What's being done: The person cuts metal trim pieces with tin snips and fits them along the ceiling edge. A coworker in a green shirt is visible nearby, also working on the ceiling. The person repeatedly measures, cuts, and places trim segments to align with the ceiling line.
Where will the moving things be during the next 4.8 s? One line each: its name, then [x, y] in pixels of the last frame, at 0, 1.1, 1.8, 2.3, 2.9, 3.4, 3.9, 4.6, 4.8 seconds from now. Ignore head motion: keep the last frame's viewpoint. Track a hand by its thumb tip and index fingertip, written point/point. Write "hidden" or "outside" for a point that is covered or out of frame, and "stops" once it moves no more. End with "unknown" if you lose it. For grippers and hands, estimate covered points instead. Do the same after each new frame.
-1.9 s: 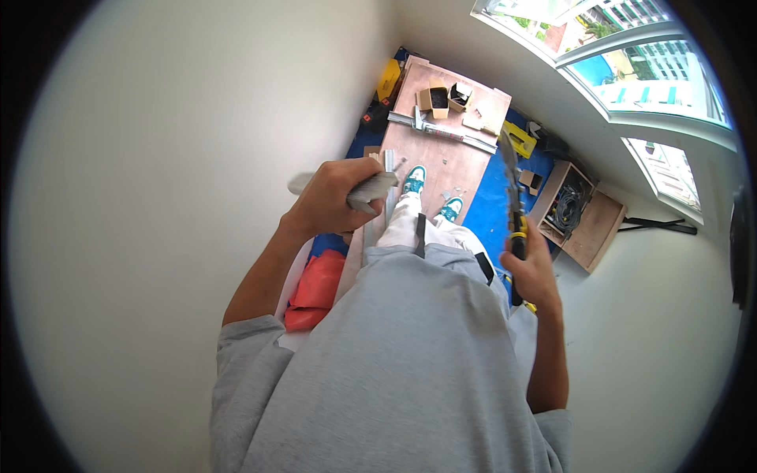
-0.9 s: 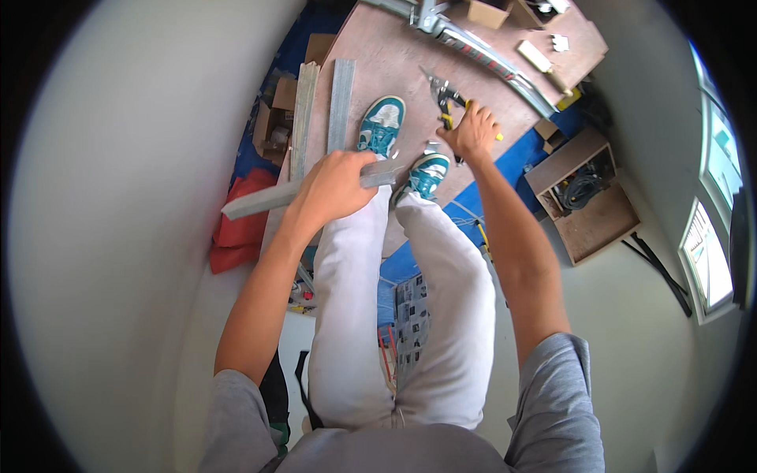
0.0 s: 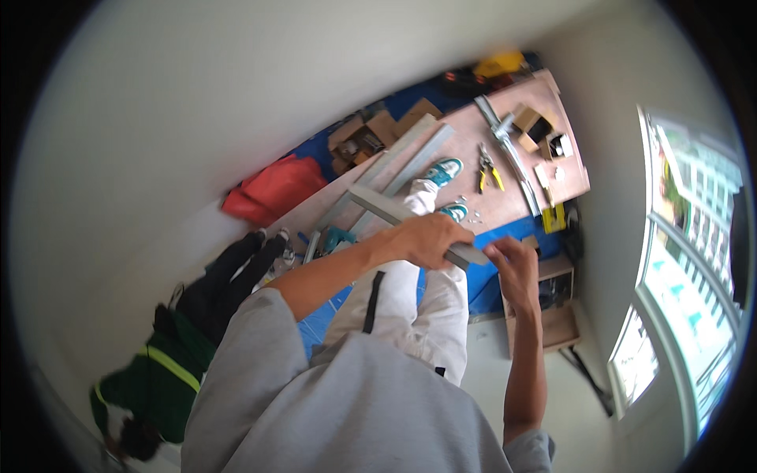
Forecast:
short gray metal trim channel: [416, 225] [252, 322] [274, 355] [71, 348] hidden hidden hidden hidden hidden
left hand: [449, 263]/[462, 247] [303, 377]/[289, 356] [252, 442]/[232, 415] [90, 363]/[91, 348] unknown
right hand: [486, 250]/[489, 252] [435, 267]/[452, 233] [345, 346]/[320, 310] [78, 363]/[64, 314] unknown

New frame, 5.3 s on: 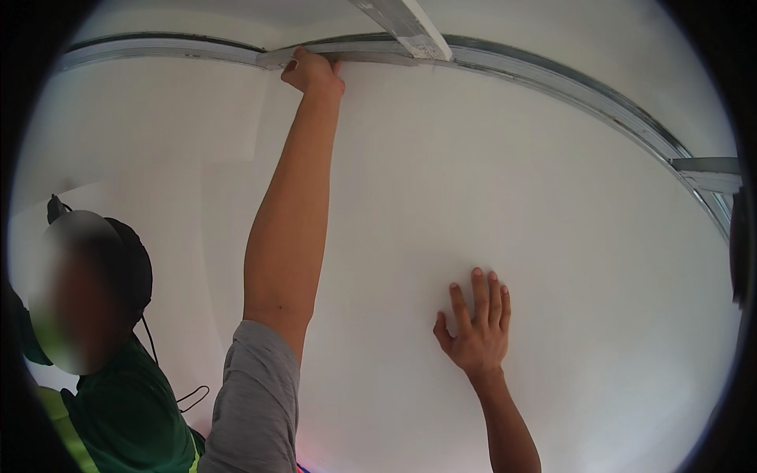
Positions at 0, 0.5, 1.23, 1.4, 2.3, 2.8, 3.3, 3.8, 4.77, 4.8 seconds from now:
short gray metal trim channel: [337, 56] [339, 58] [346, 56] [325, 59] [359, 53] [348, 61] [355, 57] [354, 52] [323, 52] [318, 52]
left hand: [297, 48]/[296, 57] [298, 52]/[303, 57] [331, 42]/[307, 63] [317, 44]/[300, 64] [357, 38]/[325, 60] [347, 48]/[318, 65] [351, 45]/[323, 63] [351, 34]/[323, 55] [292, 48]/[297, 49] [287, 48]/[295, 46]
right hand: [448, 312]/[455, 286] [447, 311]/[454, 286] [453, 312]/[462, 288] [451, 315]/[460, 290] [463, 296]/[471, 270] [462, 288]/[469, 262] [461, 290]/[468, 265] [461, 291]/[467, 264] [440, 305]/[445, 283] [436, 306]/[441, 283]

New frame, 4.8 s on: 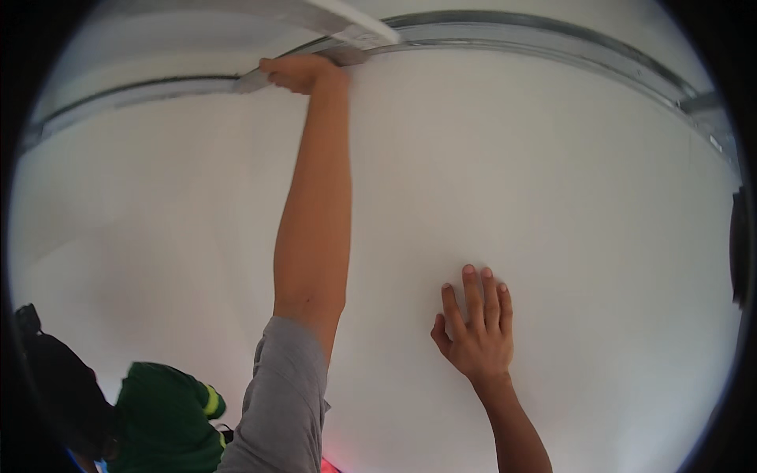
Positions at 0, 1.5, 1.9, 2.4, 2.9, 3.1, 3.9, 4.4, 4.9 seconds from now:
short gray metal trim channel: [302, 64] [270, 64] [282, 57] [279, 59] [278, 57] [282, 60] [457, 424] outside hidden
left hand: [267, 66]/[280, 62] [260, 50]/[260, 44] [266, 46]/[265, 54] [261, 51]/[264, 58] [257, 53]/[263, 60] [268, 45]/[275, 51] [472, 435]/[435, 372] outside unknown
right hand: [449, 312]/[452, 287] [417, 300]/[421, 280] [427, 306]/[430, 286] [421, 300]/[424, 281] [422, 306]/[426, 287] [426, 317]/[429, 300] [581, 433]/[544, 421] unknown

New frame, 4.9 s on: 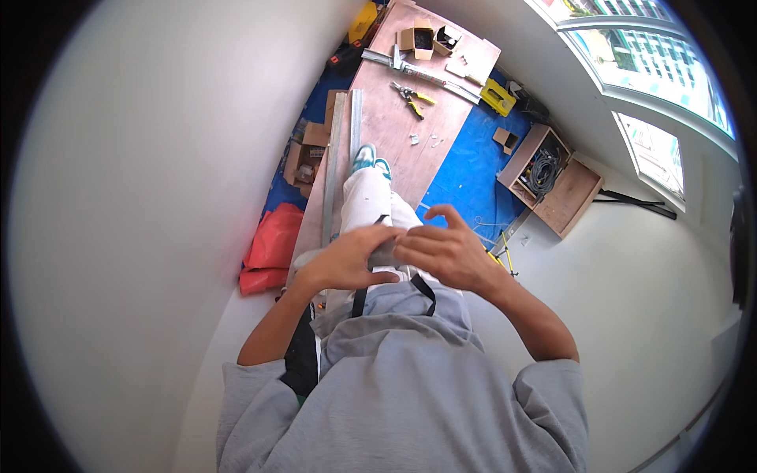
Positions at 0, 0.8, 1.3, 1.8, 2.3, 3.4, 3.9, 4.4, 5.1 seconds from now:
short gray metal trim channel: [349, 254] [359, 113] [362, 107] [395, 101] [409, 137] [393, 164] [392, 168] [392, 174] [421, 174]
yellow and black tin snips: [410, 97] [410, 97] [413, 105] [488, 163] [511, 216] [501, 230] [503, 230] [504, 239] [503, 241]
left hand: [396, 280]/[401, 235] [376, 106]/[370, 99] [383, 103]/[381, 94] [447, 106]/[447, 89] [486, 146]/[482, 128] [468, 166]/[464, 144] [467, 165]/[463, 140] [465, 174]/[463, 147] [475, 180]/[482, 149]
right hand: [409, 255]/[402, 251] [409, 120]/[429, 101] [409, 115]/[418, 120] [474, 215]/[478, 164] [493, 271]/[500, 199] [483, 281]/[486, 222] [487, 284]/[491, 217] [486, 290]/[493, 224] [482, 292]/[501, 224]

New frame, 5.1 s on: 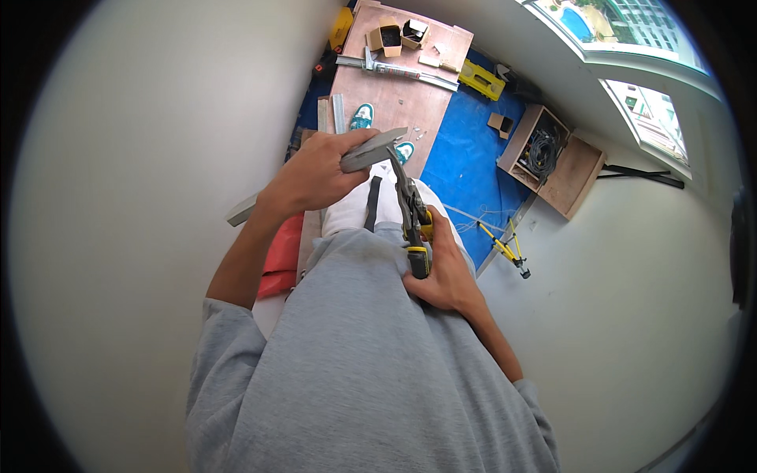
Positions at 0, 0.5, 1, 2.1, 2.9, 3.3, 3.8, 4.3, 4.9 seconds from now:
short gray metal trim channel: [317, 173] [296, 175] [293, 183] [296, 172] [292, 163] [295, 152] [298, 135] [284, 153] [281, 145]
yellow and black tin snips: [414, 222] [403, 216] [402, 220] [409, 214] [402, 209] [389, 197] [369, 183] [355, 198] [357, 189]
left hand: [369, 169]/[379, 137] [350, 163]/[359, 143] [347, 172]/[354, 151] [359, 161]/[364, 143] [352, 154]/[359, 140] [346, 146]/[352, 140] [345, 137]/[347, 133] [331, 149]/[332, 145] [326, 140]/[330, 137]
right hand: [409, 274]/[426, 206] [395, 267]/[407, 206] [386, 261]/[409, 209] [397, 245]/[403, 225] [389, 245]/[395, 228] [379, 225]/[382, 215] [360, 202]/[365, 193] [344, 212]/[363, 196] [346, 206]/[358, 192]

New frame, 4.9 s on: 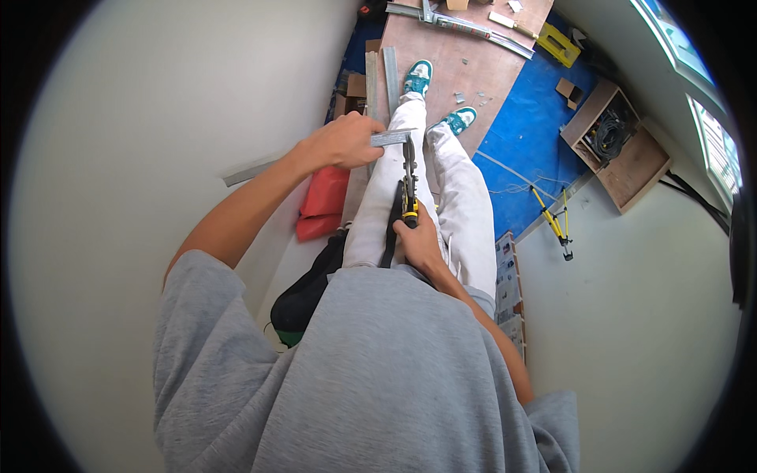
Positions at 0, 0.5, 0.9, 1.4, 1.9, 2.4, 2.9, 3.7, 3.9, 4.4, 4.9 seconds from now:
short gray metal trim channel: [317, 151] [331, 142] [338, 152] [324, 154] [335, 137] [325, 144] [309, 176] [258, 176] [227, 160] [185, 184] [175, 192]
yellow and black tin snips: [409, 199] [431, 203] [424, 213] [424, 216] [416, 195] [422, 201] [433, 227] [449, 259] [487, 299] [498, 332] [477, 351]
left hand: [374, 147]/[379, 137] [391, 139]/[398, 128] [391, 152]/[398, 138] [381, 151]/[387, 141] [386, 142]/[392, 133] [380, 141]/[385, 131] [370, 184]/[371, 173] [338, 194]/[349, 155] [307, 196]/[327, 157] [294, 269]/[348, 223] [276, 280]/[331, 253]
right hand: [395, 223]/[410, 199] [412, 231]/[423, 208] [407, 253]/[438, 206] [409, 249]/[421, 223] [402, 218]/[409, 207] [408, 231]/[417, 214] [414, 259]/[430, 236] [433, 310]/[452, 266] [470, 351]/[490, 297] [480, 389]/[502, 325] [468, 409]/[475, 358]

